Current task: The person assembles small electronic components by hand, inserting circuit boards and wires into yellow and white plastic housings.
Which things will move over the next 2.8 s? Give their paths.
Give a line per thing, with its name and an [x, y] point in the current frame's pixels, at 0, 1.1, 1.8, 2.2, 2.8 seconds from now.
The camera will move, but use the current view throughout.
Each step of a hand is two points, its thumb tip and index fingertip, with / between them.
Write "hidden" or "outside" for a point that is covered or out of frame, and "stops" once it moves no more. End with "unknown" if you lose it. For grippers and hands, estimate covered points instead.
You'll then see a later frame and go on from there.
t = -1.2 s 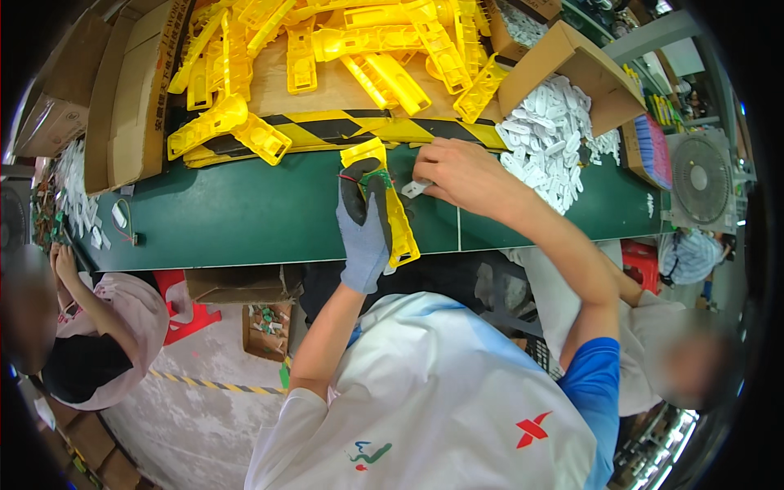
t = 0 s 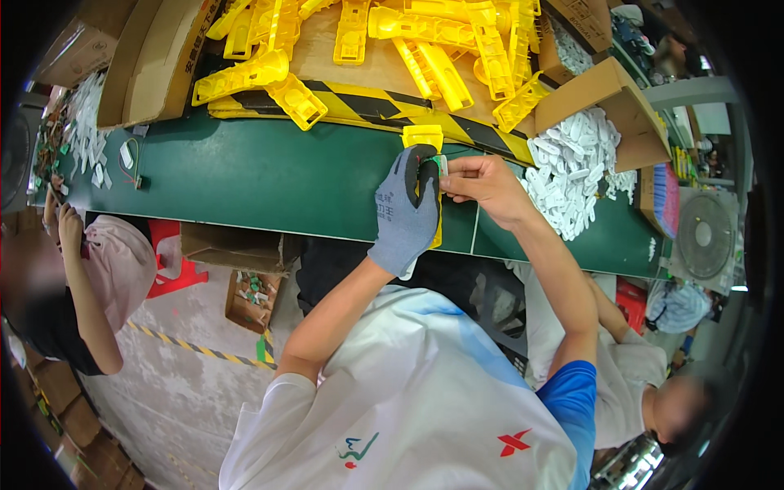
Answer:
yellow plastic housing: [428, 186] [419, 194] [422, 197] [423, 203] [466, 205]
small white plastic cover: [443, 167] [434, 174] [439, 179] [440, 183] hidden
small green circuit board with wires: [436, 162] [426, 167] [432, 175] [430, 180] [468, 191]
left hand: [430, 173]/[426, 154] [421, 186]/[410, 165] [421, 185]/[423, 167] [430, 187]/[427, 160] [456, 224]/[448, 170]
right hand: [442, 182]/[436, 178] [432, 199]/[436, 159] [436, 197]/[440, 163] [434, 204]/[438, 173] [451, 224]/[486, 169]

